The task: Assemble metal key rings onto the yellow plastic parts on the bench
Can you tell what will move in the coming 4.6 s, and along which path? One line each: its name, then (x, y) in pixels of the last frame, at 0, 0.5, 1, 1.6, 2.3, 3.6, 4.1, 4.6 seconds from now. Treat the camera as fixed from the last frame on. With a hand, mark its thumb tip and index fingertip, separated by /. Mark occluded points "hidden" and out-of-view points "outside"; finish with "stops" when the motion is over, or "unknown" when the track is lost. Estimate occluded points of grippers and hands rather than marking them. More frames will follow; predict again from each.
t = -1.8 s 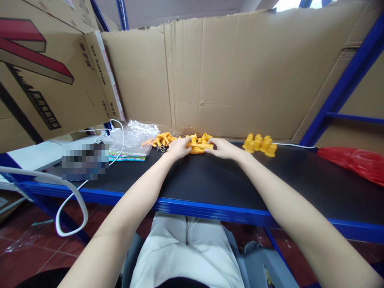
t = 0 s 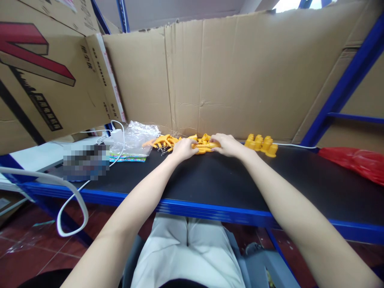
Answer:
yellow T-shaped handle with metal spiral: (194, 145) (189, 142) (189, 142) (176, 130) (170, 134) hidden hidden hidden
yellow flared plastic sleeve: (212, 145) (248, 139) hidden hidden (276, 151) stops
yellow T-shaped handle with metal spiral: hidden hidden hidden hidden hidden (204, 148) (200, 141) (194, 141)
yellow flared plastic sleeve: hidden hidden hidden hidden hidden hidden (215, 131) (204, 144)
left hand: (196, 149)/(197, 144) (190, 147)/(188, 144) (189, 147)/(190, 143) (180, 137)/(181, 129) (177, 138)/(176, 134) (181, 144)/(182, 143) (203, 139)/(202, 136) (200, 144)/(198, 140)
right hand: (213, 148)/(211, 144) (245, 142)/(248, 139) unknown

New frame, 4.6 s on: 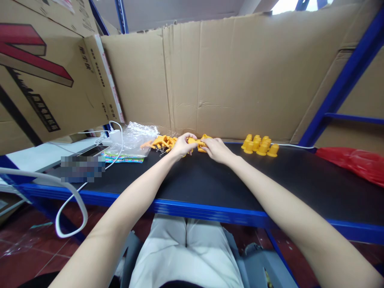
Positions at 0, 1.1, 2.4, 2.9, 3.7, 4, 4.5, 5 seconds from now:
yellow T-shaped handle with metal spiral: (192, 142) (192, 142) (192, 143) (188, 139) (172, 132) (163, 129) (162, 133) (165, 136)
yellow flared plastic sleeve: (202, 144) (202, 142) (205, 144) (236, 142) (247, 151) stops
left hand: (198, 144)/(196, 140) (197, 146)/(194, 143) (195, 147)/(194, 142) (189, 142)/(186, 143) (178, 140)/(178, 133) (169, 140)/(169, 130) (169, 144)/(169, 138) (173, 145)/(171, 140)
right hand: (203, 148)/(200, 143) (204, 144)/(204, 146) (209, 146)/(206, 144) (235, 144)/(237, 141) (241, 148)/(247, 139) (226, 147)/(227, 141) (208, 157)/(206, 154) (205, 155)/(204, 150)

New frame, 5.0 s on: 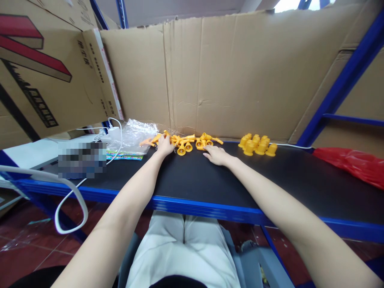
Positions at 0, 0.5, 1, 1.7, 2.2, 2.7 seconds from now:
yellow T-shaped handle with metal spiral: hidden hidden (189, 139) (191, 129) (191, 138) (193, 149)
left hand: (172, 143)/(171, 138) (186, 144)/(185, 147) (192, 147)/(191, 142) (201, 143)/(205, 135) (193, 144)/(196, 138) (200, 150)/(196, 149)
right hand: (204, 154)/(203, 148) (205, 153)/(205, 148) (208, 151)/(204, 147) (204, 134)/(201, 137) (204, 146)/(201, 143) (208, 141)/(204, 141)

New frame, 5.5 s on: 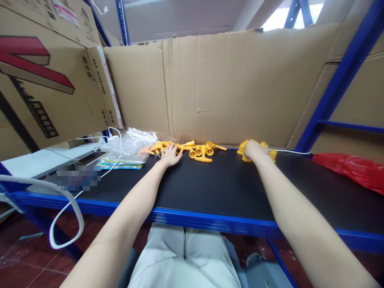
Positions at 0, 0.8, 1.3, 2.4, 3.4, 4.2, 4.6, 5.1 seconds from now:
yellow T-shaped handle with metal spiral: hidden (187, 145) (187, 145) (183, 141) (180, 149) (170, 143) hidden hidden
yellow flared plastic sleeve: hidden hidden hidden (198, 146) (220, 143) (236, 149) hidden hidden
left hand: (182, 154)/(178, 147) (178, 154)/(177, 146) (181, 154)/(176, 146) (188, 146)/(189, 142) (182, 151)/(183, 149) (175, 148)/(173, 144) (178, 154)/(183, 148) (181, 156)/(186, 152)

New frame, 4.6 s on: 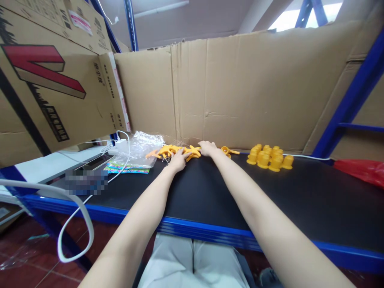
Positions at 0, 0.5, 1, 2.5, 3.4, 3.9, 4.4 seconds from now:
yellow T-shaped handle with metal spiral: (194, 150) (194, 151) (206, 137) (196, 156) (195, 155) (179, 141) (179, 149)
yellow flared plastic sleeve: hidden (202, 150) (220, 140) (211, 156) (212, 156) (243, 147) hidden
left hand: (185, 158)/(190, 152) (189, 160)/(194, 157) (189, 161)/(188, 154) (200, 160)/(199, 154) (199, 158)/(199, 153) (181, 150)/(183, 145) (191, 162)/(184, 149)
right hand: (199, 150)/(198, 146) (202, 152)/(203, 149) (221, 143)/(221, 141) (214, 158)/(211, 156) (214, 158)/(212, 156) (239, 149)/(240, 144) unknown

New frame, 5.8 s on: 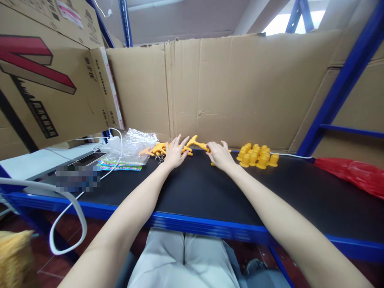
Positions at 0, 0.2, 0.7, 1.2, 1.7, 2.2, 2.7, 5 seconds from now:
yellow T-shaped handle with metal spiral: (193, 141) (188, 150) (186, 149) (191, 153) (191, 159) (192, 157) (191, 158) (181, 144)
yellow flared plastic sleeve: (205, 147) (201, 150) (202, 147) (203, 152) (201, 154) (201, 155) (201, 152) hidden
left hand: (188, 151)/(188, 139) (191, 153)/(191, 145) (189, 153)/(189, 144) (193, 156)/(194, 150) (195, 159)/(193, 162) (195, 159)/(193, 154) (195, 156)/(193, 160) (181, 147)/(178, 149)

